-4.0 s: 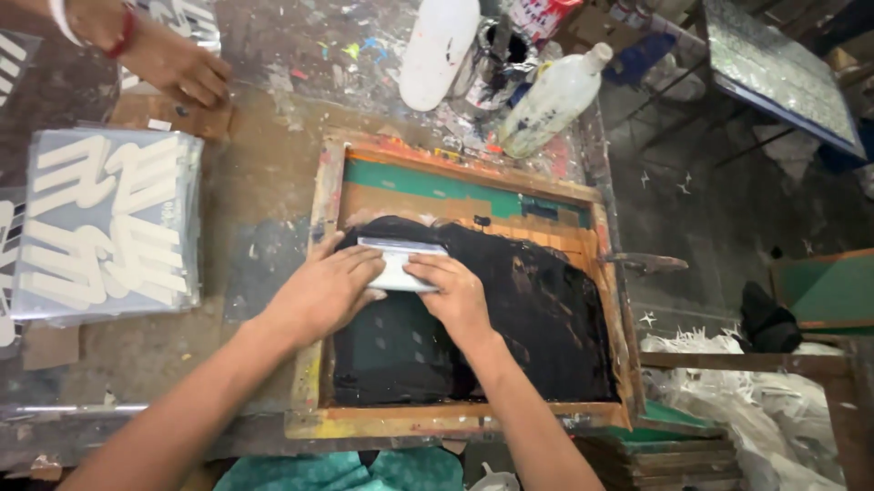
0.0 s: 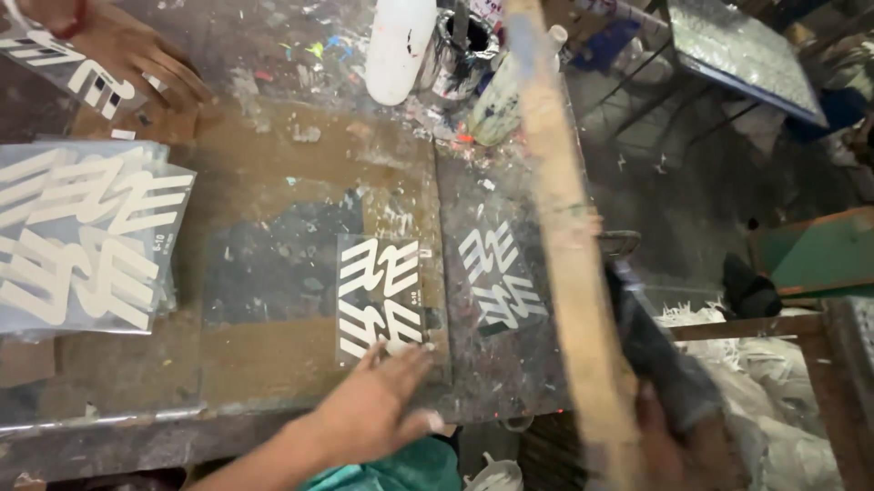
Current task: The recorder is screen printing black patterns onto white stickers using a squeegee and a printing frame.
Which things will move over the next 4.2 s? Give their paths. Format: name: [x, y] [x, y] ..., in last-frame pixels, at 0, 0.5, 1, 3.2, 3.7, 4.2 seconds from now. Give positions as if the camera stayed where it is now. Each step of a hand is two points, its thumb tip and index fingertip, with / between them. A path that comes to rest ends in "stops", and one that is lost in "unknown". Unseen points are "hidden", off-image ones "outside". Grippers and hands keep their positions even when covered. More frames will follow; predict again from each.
wooden screen printing frame: hidden [447, 273] [443, 271] hidden [561, 248] [444, 267]
white squeegee: hidden [478, 344] [369, 250] hidden [648, 348] [463, 345]
clear sheet of white stickers: [381, 300] hidden hidden [87, 48] stops
clear sheet of white stickers: hidden hidden hidden [359, 235] [382, 292] hidden
left hand: [426, 413]/[421, 338] [296, 306]/[276, 285] [351, 291]/[351, 254] [415, 331]/[404, 270] [427, 410]/[426, 338] [288, 303]/[264, 283]

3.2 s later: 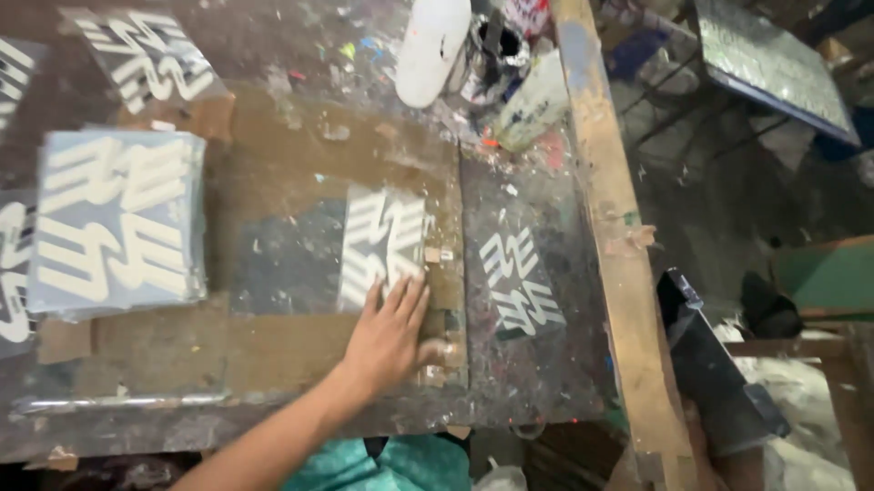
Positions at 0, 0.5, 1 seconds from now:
wooden screen printing frame: hidden [581, 271] [466, 284]
white squeegee: hidden [669, 375] [481, 363]
clear sheet of white stickers: [385, 250] [405, 306] hidden
left hand: [434, 346]/[426, 286] [445, 425]/[445, 353] [315, 311]/[293, 291]

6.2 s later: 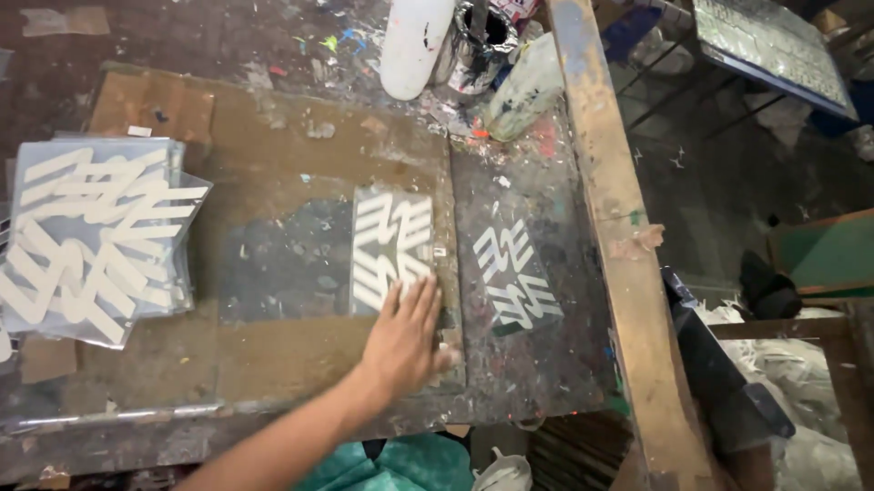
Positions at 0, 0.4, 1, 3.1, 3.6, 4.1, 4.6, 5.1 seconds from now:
wooden screen printing frame: hidden [576, 253] [460, 281] hidden hidden hidden [461, 272] [457, 266]
white squeegee: hidden [666, 358] [434, 357] hidden hidden hidden [432, 368] [394, 280]
clear sheet of white stickers: [393, 252] [398, 294] hidden [142, 77] stops
clear sheet of white stickers: hidden hidden hidden [94, 259] [391, 224] [397, 297] hidden hidden
left hand: [457, 354]/[435, 288] [438, 395]/[435, 330] [322, 311]/[295, 290] [133, 344]/[124, 286] [444, 330]/[429, 272] [431, 407]/[428, 342] [315, 308]/[287, 285] [372, 322]/[371, 286]

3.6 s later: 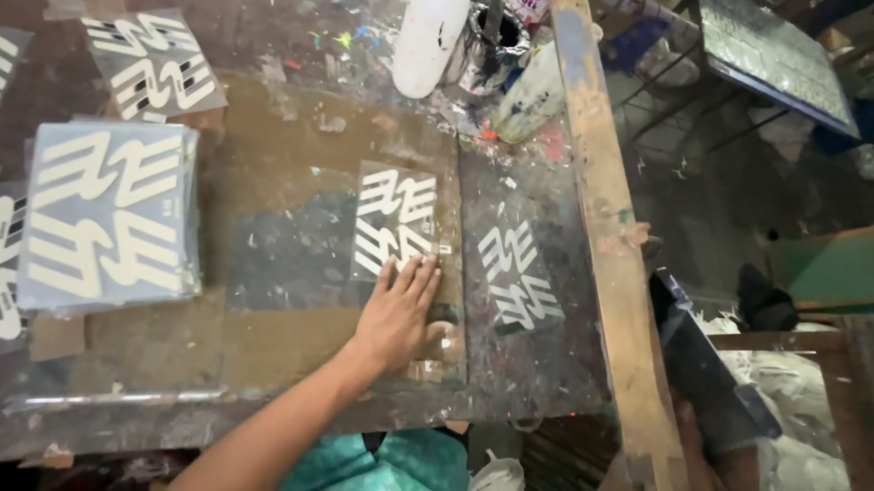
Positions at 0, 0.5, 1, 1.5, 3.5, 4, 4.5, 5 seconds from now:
wooden screen printing frame: hidden hidden [463, 276] [460, 269] hidden hidden [580, 241] [462, 274]
white squeegee: hidden hidden [431, 370] [396, 281] hidden hidden [668, 347] [421, 356]
clear sheet of white stickers: [396, 225] [400, 299] hidden hidden [156, 68] stops
clear sheet of white stickers: [109, 214] [109, 214] [109, 214] [109, 214] [247, 258] [400, 252] [407, 281] hidden
left hand: [444, 332]/[432, 274] [429, 410]/[428, 344] [317, 306]/[290, 282] [373, 322]/[374, 287] [285, 333]/[291, 293] [454, 370]/[441, 299] [426, 385]/[422, 317] [316, 302]/[296, 283]

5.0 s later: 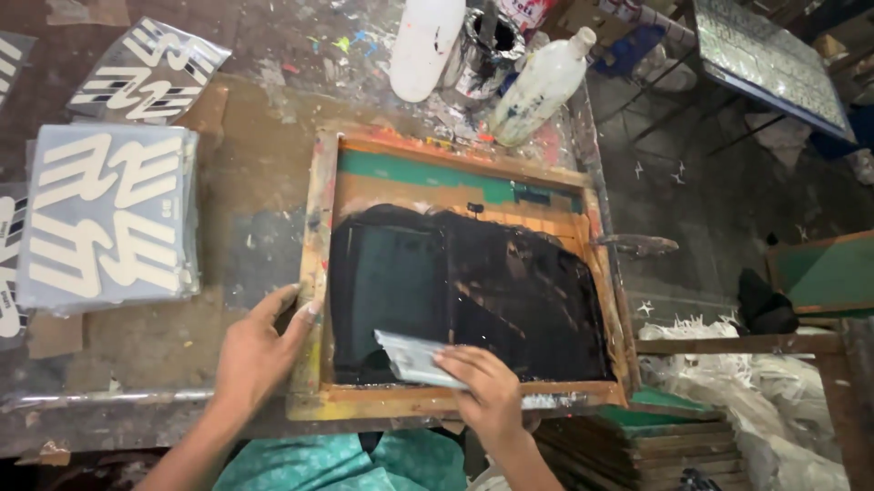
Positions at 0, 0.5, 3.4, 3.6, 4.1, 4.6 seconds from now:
wooden screen printing frame: [462, 277] [458, 272] [545, 244] [465, 254] [458, 269] [458, 269]
white squeegee: [419, 360] [391, 283] [623, 351] [452, 345] [395, 255] [386, 385]
clear sheet of white stickers: [107, 215] [107, 215] [393, 280] hidden hidden hidden
left hand: [313, 306]/[293, 285] [369, 322]/[371, 288] [423, 384]/[419, 321] [318, 289]/[314, 261] [371, 273]/[365, 238] [344, 423]/[341, 371]
right hand: [458, 386]/[442, 353] [422, 314]/[399, 286] [565, 450]/[566, 424] [483, 382]/[469, 351] [423, 279]/[408, 258] [416, 413]/[398, 384]

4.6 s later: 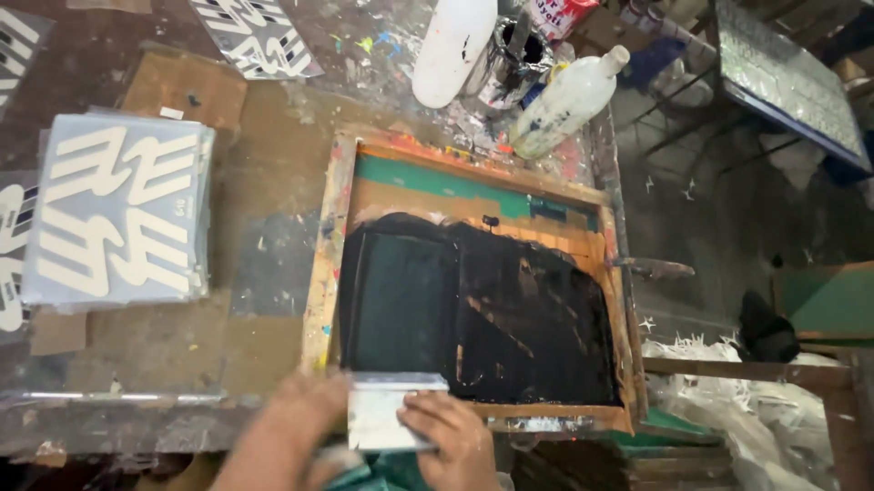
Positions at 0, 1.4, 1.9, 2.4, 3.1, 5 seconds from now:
wooden screen printing frame: [475, 286] hidden hidden [577, 274] [473, 294] hidden
white squeegee: [393, 411] hidden hidden [669, 411] [409, 301] hidden
clear sheet of white stickers: [117, 209] [140, 249] [392, 233] [414, 317] hidden [247, 43]
clear sheet of white stickers: hidden hidden [109, 223] [109, 223] [109, 223] [95, 210]
left hand: [348, 449]/[347, 394] [204, 311]/[186, 268] [447, 339]/[431, 278] [437, 416]/[433, 345] [363, 294]/[351, 259] [192, 301]/[154, 248]

